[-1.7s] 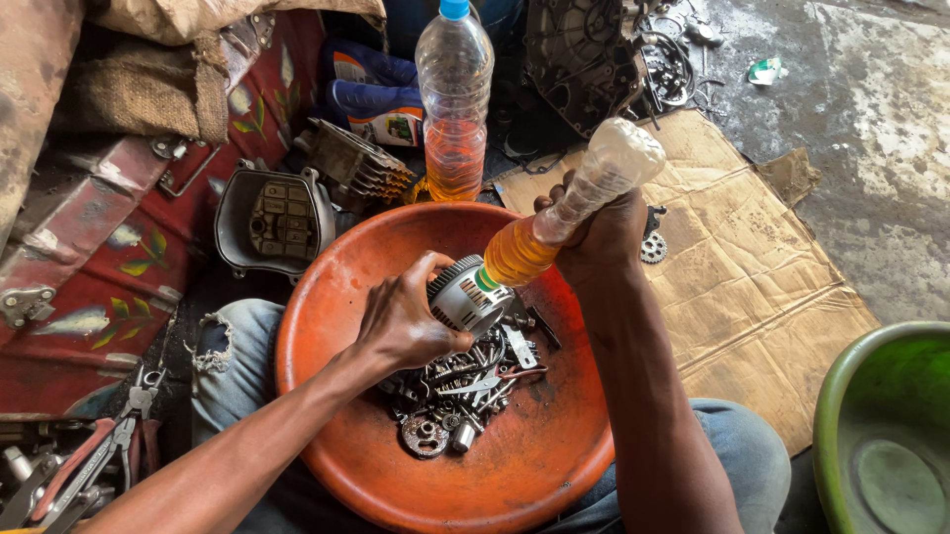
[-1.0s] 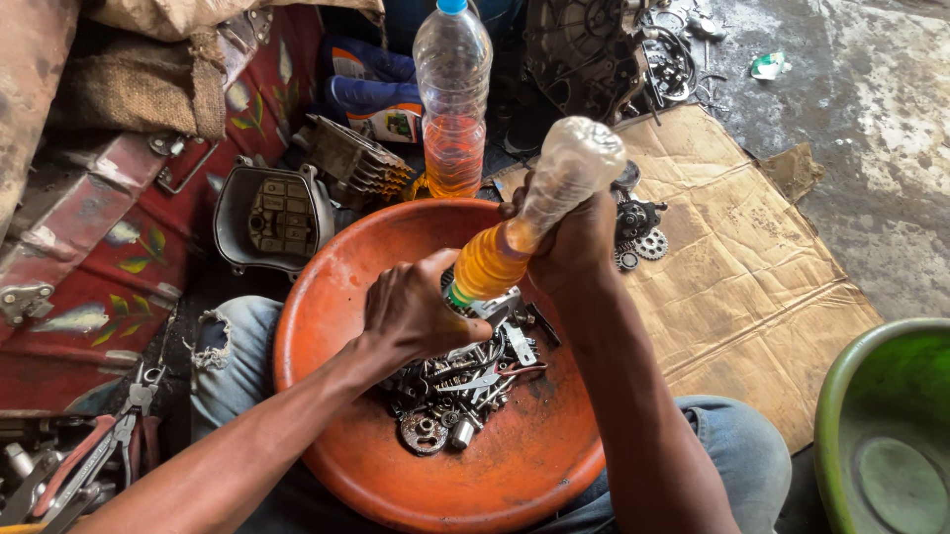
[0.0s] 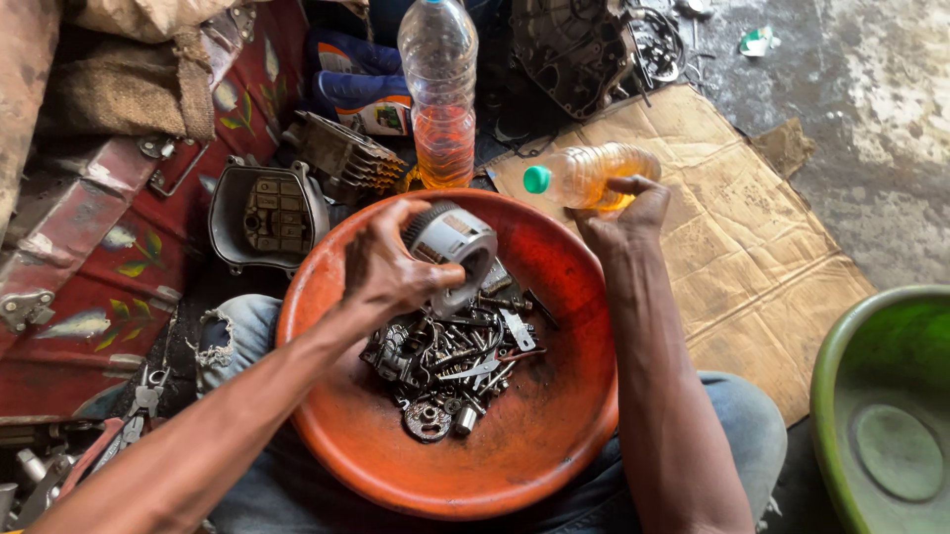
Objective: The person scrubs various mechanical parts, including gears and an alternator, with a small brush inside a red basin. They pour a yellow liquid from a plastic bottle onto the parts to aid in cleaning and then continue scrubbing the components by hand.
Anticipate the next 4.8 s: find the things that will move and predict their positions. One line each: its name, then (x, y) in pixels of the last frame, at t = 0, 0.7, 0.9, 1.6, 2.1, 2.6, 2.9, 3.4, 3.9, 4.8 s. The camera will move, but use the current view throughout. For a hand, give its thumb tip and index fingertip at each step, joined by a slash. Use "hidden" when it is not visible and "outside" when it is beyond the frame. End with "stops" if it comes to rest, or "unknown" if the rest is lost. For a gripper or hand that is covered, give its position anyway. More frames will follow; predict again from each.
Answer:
silver clutch drum with dark gear ring: (451, 254) (424, 216) (421, 245) (436, 244) (428, 251) (429, 247) (459, 230) (458, 234) (466, 232) (474, 222)
small plastic bottle with green cap: (594, 177) (515, 159) (474, 155) (454, 148) stops
left hand: (464, 269)/(433, 204) (425, 256)/(393, 182) (431, 273)/(398, 206) (445, 278)/(418, 201) (430, 290)/(412, 214) (432, 288)/(414, 204) (441, 284)/(455, 189) (438, 280)/(456, 192) (441, 279)/(461, 191) (444, 266)/(474, 179)
right hand: (620, 178)/(613, 170) (565, 143)/(526, 160) (522, 147)/(487, 160) (522, 232)/(519, 222) (519, 254)/(515, 237) (517, 272)/(519, 251) (497, 267)/(501, 243) (472, 303)/(485, 281) (494, 295)/(501, 295) (480, 294)/(470, 270)

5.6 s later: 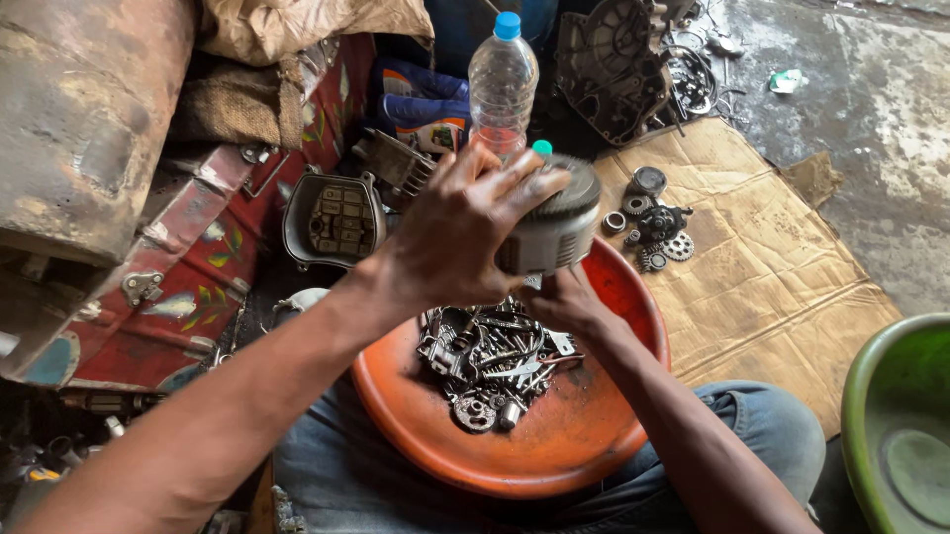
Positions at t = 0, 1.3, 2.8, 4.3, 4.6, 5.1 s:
silver clutch drum with dark gear ring: (546, 217) (518, 255) (529, 209) (522, 246) (566, 201) (582, 205)
left hand: (512, 274)/(544, 184) (510, 296)/(521, 210) (496, 264)/(503, 182) (515, 280)/(524, 206) (532, 261)/(549, 169) (550, 276)/(566, 181)
right hand: (522, 291)/(514, 258) (513, 315)/(502, 260) (528, 279)/(538, 221) (524, 290)/(518, 252) (531, 240)/(534, 212) (534, 243)/(546, 217)

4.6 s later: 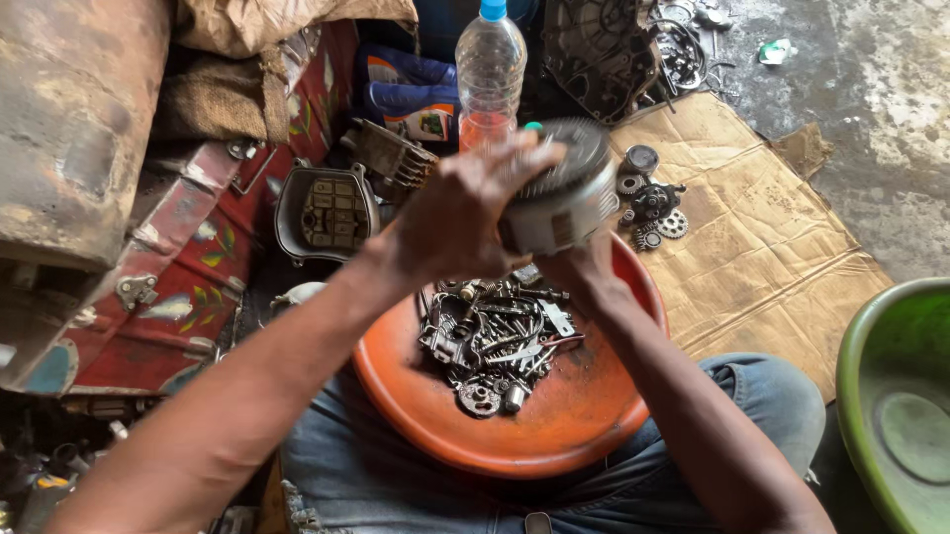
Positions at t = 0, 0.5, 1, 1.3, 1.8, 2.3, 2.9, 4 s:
silver clutch drum with dark gear ring: (558, 187) (574, 191) (570, 185) (529, 232) (564, 219) (562, 176) (560, 159) (532, 215)
left hand: (525, 250)/(539, 155) (543, 264)/(556, 167) (545, 251)/(551, 152) (526, 276)/(526, 188) (526, 286)/(554, 199) (534, 243)/(533, 145) (530, 225)/(530, 134) (511, 282)/(510, 189)
right hand: (525, 228)/(526, 199) (528, 231)/(539, 204) (537, 227)/(543, 188) (521, 279)/(523, 223) (530, 244)/(532, 201) (534, 229)/(555, 164) (529, 202)/(559, 136) (515, 247)/(518, 219)

